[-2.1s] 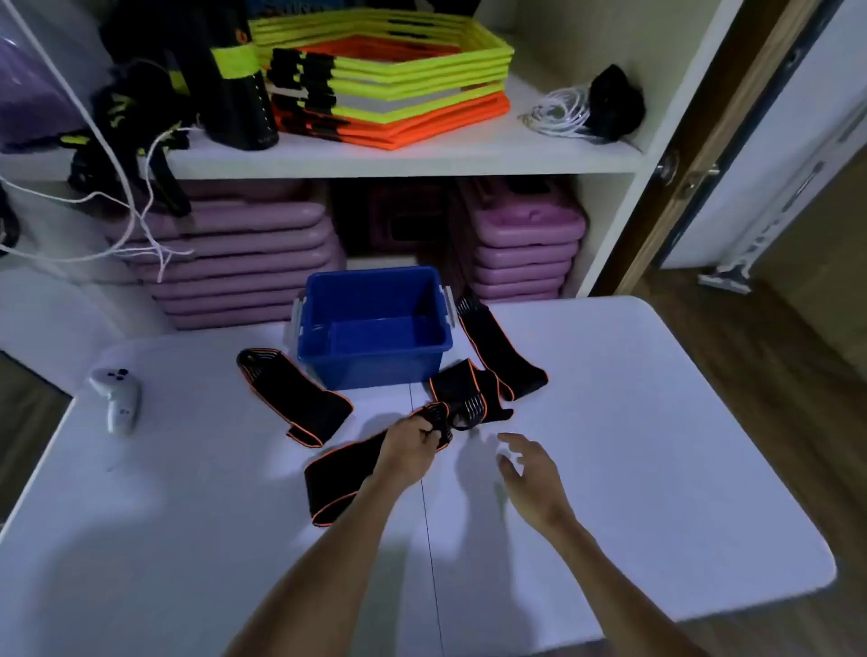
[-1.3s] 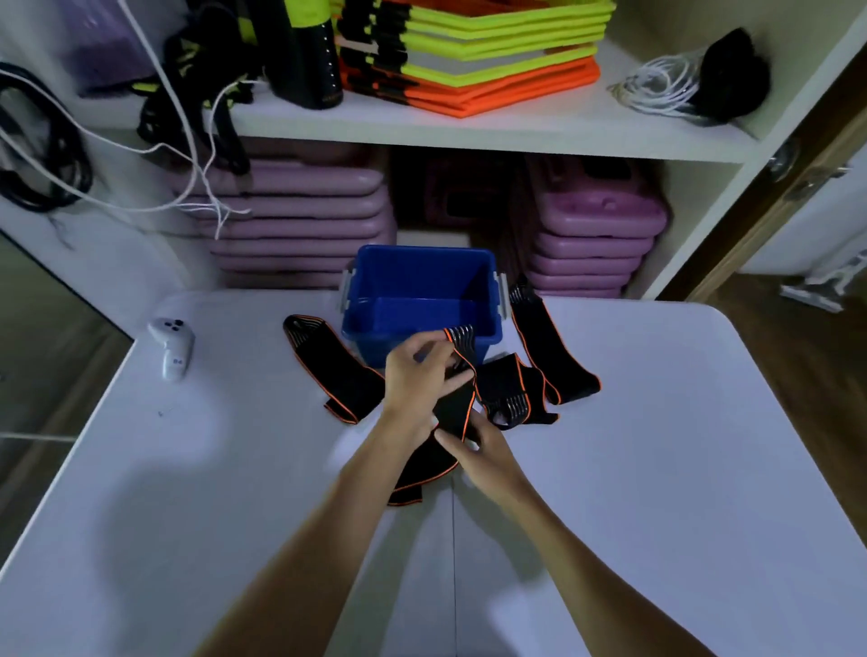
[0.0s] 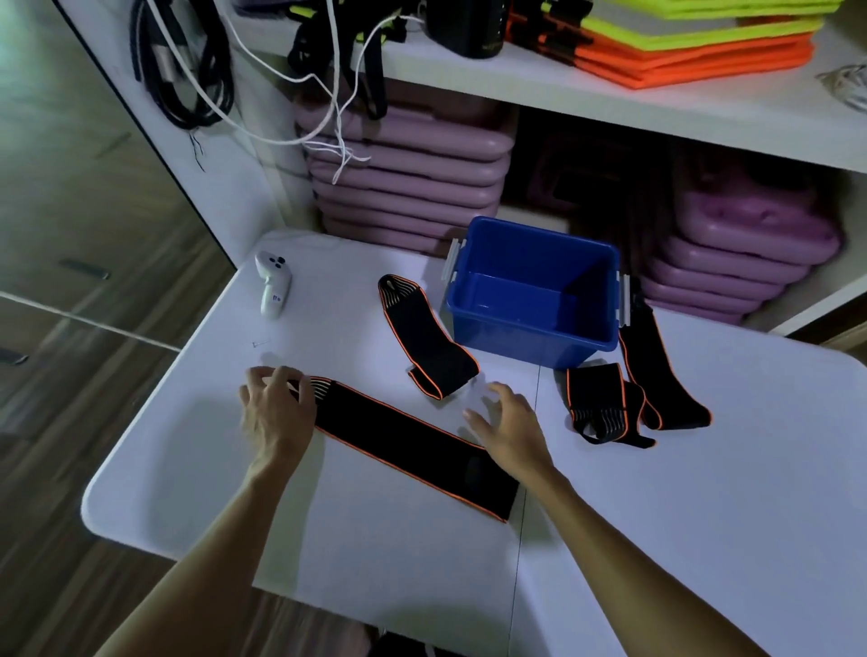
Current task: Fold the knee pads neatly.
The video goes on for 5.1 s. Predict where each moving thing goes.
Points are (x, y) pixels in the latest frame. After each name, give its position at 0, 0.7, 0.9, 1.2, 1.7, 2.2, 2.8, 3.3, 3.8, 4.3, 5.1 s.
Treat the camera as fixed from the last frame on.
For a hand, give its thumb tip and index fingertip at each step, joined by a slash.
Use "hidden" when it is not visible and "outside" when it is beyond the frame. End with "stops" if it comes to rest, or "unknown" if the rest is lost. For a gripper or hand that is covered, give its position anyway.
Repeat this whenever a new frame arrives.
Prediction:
black wrap with orange trim: (393, 439) (405, 455) (405, 455) (405, 455) (405, 455) (394, 447) (393, 442) (397, 443) (401, 451) (400, 454) (403, 464)
black wrap with orange trim: (427, 340) (439, 405) (453, 434) (456, 438) (395, 437) (394, 434) (392, 434) (396, 436) (402, 443) (403, 445) (397, 455)
left hand: (306, 379)/(306, 381) (389, 356)/(385, 341) (421, 381)/(410, 352) (400, 397)/(400, 378) (296, 389)/(281, 367) (292, 389)/(284, 367) (279, 380)/(285, 371) (304, 381)/(294, 379) (379, 418)/(365, 384) (387, 419)/(365, 387) (467, 591)/(451, 547)
right hand: (465, 404)/(486, 381) (476, 391)/(478, 394) (511, 428)/(511, 432) (507, 430)/(505, 430) (455, 451)/(460, 417) (468, 507)/(462, 444) (476, 516)/(465, 455) (475, 524)/(469, 460) (461, 530)/(466, 468) (455, 544)/(468, 468) (489, 561)/(465, 510)

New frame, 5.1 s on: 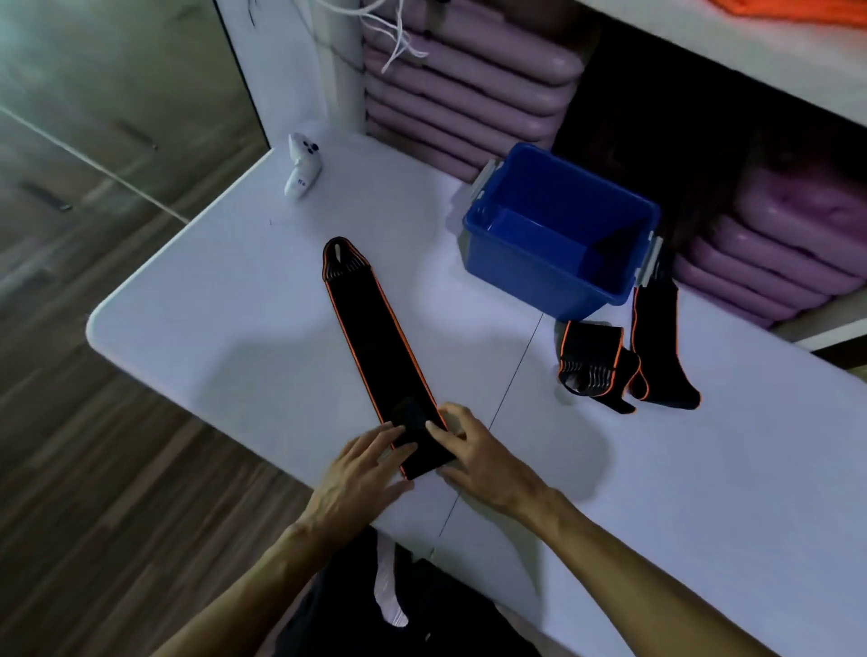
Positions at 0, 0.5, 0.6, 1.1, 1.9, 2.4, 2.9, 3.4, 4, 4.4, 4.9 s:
black wrap with orange trim: (379, 352) (384, 351) (386, 350) (395, 347) (387, 360) (386, 359) (393, 366) (383, 356) (388, 348) (388, 356) (393, 353)
black wrap with orange trim: (379, 352) (383, 350) (385, 349) (394, 346) (387, 359) (386, 359) (393, 366) (383, 356) (389, 349) (389, 357) (393, 355)
left hand: (411, 483)/(408, 445) (406, 465)/(409, 443) (405, 455)/(407, 440) (387, 408)/(391, 410) (385, 416)/(383, 411) (404, 461)/(391, 429) (387, 381)/(388, 341) (391, 441)/(386, 405) (383, 392)/(372, 377) (379, 372)/(393, 350) (383, 377)/(387, 351)
right hand: (440, 467)/(430, 417) (438, 451)/(434, 425) (436, 447)/(433, 430) (418, 401)/(428, 415) (416, 423)/(411, 406) (421, 453)/(417, 410) (430, 448)/(416, 415) (424, 440)/(410, 412) (403, 387)/(402, 374) (412, 404)/(410, 382) (406, 408)/(398, 391)

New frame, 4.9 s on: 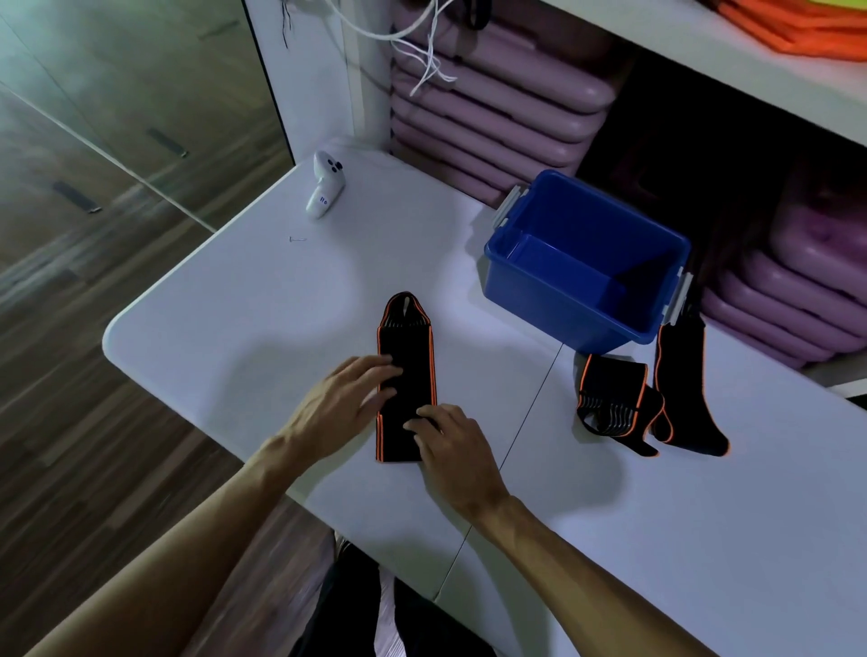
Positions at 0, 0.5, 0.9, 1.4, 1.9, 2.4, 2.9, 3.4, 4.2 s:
left hand: (395, 406)/(400, 378) (387, 416)/(389, 391) (396, 385)/(388, 363) (409, 336)/(417, 336) (400, 345)/(393, 305) (392, 345)/(392, 314) (396, 337)/(385, 320) (401, 362)/(381, 324) (379, 421)/(379, 386)
right hand: (416, 438)/(409, 420) (416, 417)/(411, 388) (425, 396)/(423, 378) (416, 424)/(412, 388) (401, 424)/(408, 387) (401, 424)/(406, 387) (415, 433)/(408, 386) (412, 436)/(406, 390) (410, 429)/(405, 385)

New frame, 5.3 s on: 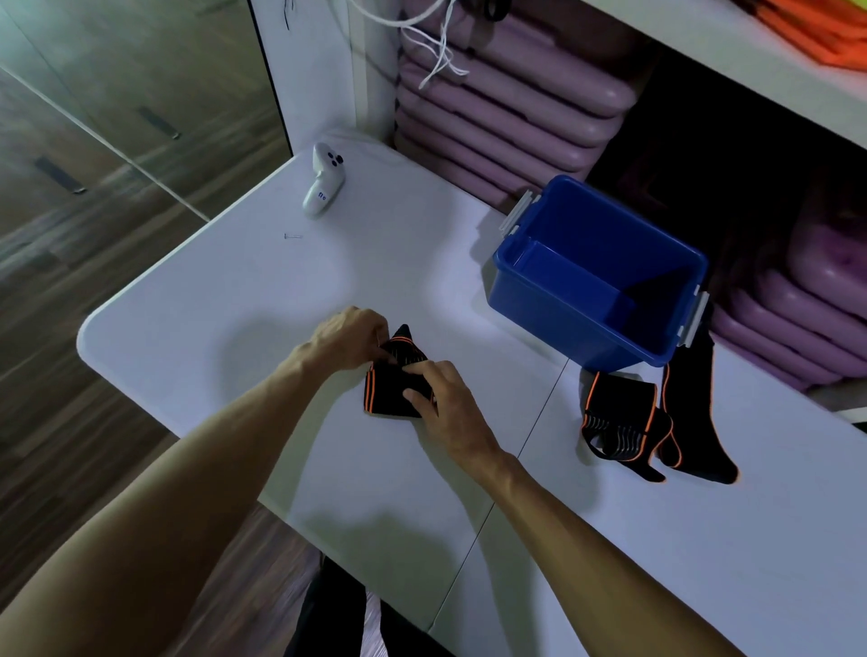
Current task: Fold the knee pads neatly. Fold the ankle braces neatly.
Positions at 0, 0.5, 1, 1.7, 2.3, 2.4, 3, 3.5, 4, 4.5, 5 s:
black wrap with orange trim: (394, 382) (394, 376) (400, 374) (461, 354) (488, 338) stops
black wrap with orange trim: (394, 382) (394, 376) (400, 374) (461, 354) (488, 338) stops
black wrap with orange trim: (623, 417) (623, 417) (623, 417) (623, 417) (623, 417) (623, 417) (626, 426) (623, 447) (510, 469) (496, 474) (496, 474)
black wrap with orange trim: (695, 409) (695, 409) (695, 409) (695, 409) (695, 409) (695, 409) (695, 409) (695, 409) (695, 409) (703, 400) (746, 511)
left hand: (395, 361)/(379, 346) (381, 333)/(366, 345) (396, 377)/(385, 340) (457, 347)/(463, 328) (477, 323)/(483, 306) (476, 333)/(482, 313) (584, 487)/(608, 444) (627, 465)/(617, 459) (451, 384)/(426, 377) (518, 391)/(513, 379) (654, 461)/(660, 465)
right hand: (409, 391)/(407, 371) (410, 379)/(416, 347) (406, 371)/(416, 355) (467, 361)/(478, 336) (489, 361)/(530, 324) (496, 364)/(540, 333) (626, 477)/(629, 454) (612, 498)/(635, 502) (655, 567)/(635, 540) (707, 453)/(715, 463) (792, 576)/(791, 597)

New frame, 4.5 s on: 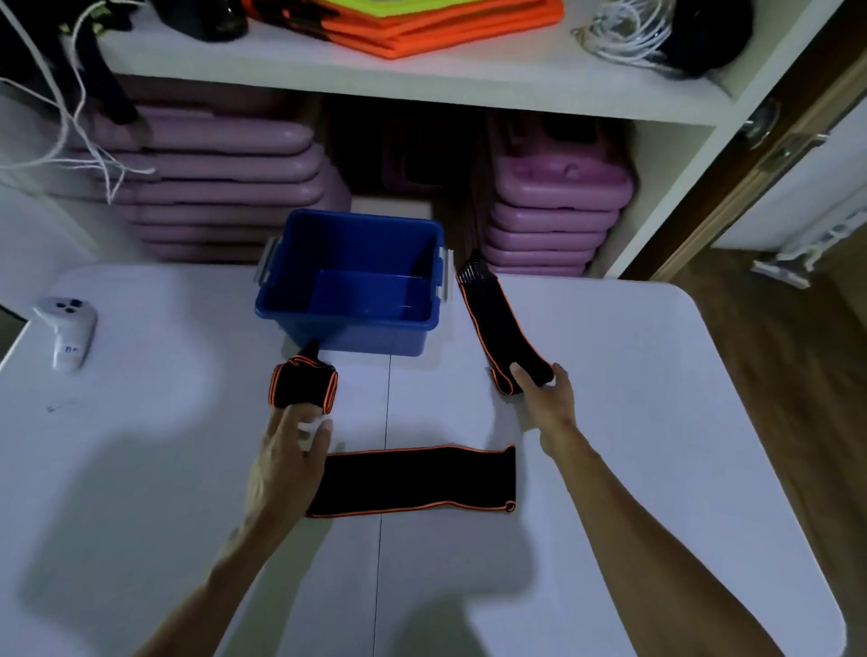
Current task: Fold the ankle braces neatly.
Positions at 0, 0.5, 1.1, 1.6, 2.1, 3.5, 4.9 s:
black wrap with orange trim: (393, 481) (393, 481) (393, 481) (393, 481) (393, 481) (393, 481) (342, 495)
black wrap with orange trim: (499, 329) (562, 395) (580, 436) (570, 451) (564, 437) (370, 483) (321, 490)
left hand: (330, 422)/(326, 413) (471, 405)/(477, 404) (522, 339)/(523, 338) (473, 352)/(494, 346) (442, 370)/(447, 365) (242, 476)/(224, 473) (204, 524)/(236, 483)
right hand: (513, 370)/(530, 372) (604, 424)/(610, 440) (649, 518)/(640, 473) (640, 536)/(655, 519) (673, 480)/(683, 463) (468, 470)/(479, 463) (411, 540)/(407, 472)

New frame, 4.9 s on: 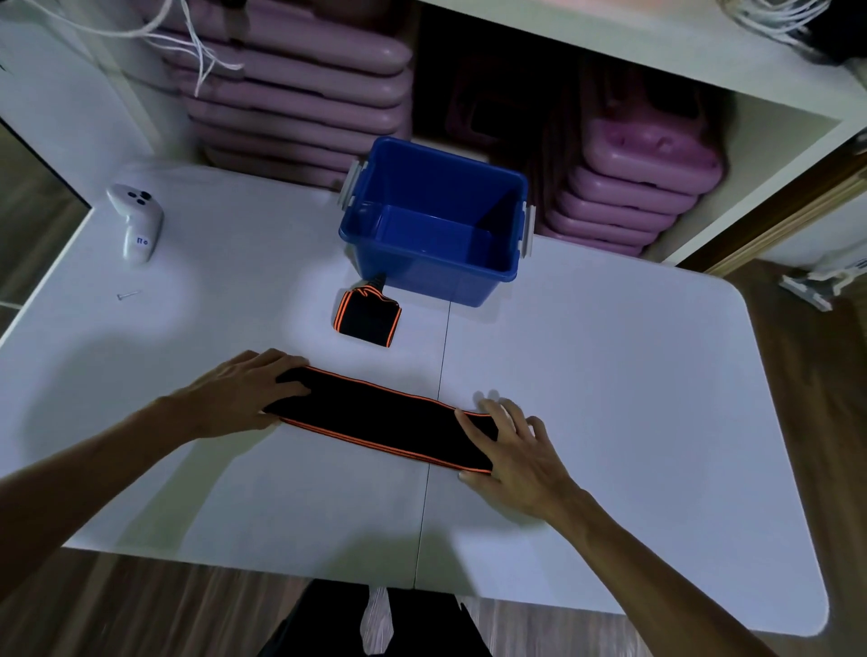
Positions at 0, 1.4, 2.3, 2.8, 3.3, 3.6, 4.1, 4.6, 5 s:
black wrap with orange trim: (379, 425) (259, 434) (334, 465) (349, 482) (340, 476) (338, 484) (335, 489) (310, 460) (303, 438)
black wrap with orange trim: (379, 415) (295, 405) (305, 411) (304, 406) (307, 407) (307, 408) (306, 406) (303, 402) (306, 397)
left hand: (269, 427)/(303, 394) (318, 477)/(322, 436) (386, 510)/(354, 475) (364, 492)/(356, 476) (366, 500)/(357, 485) (363, 496)/(351, 477) (327, 465)/(325, 456) (321, 457)/(312, 451) (331, 460)/(319, 443)
right hand: (463, 473)/(463, 412) (355, 518)/(373, 436) (402, 481)/(372, 460) (383, 467)/(361, 450) (397, 469)/(377, 459) (398, 457)/(373, 456) (357, 436)/(344, 433) (349, 430)/(341, 427) (352, 428)/(344, 428)

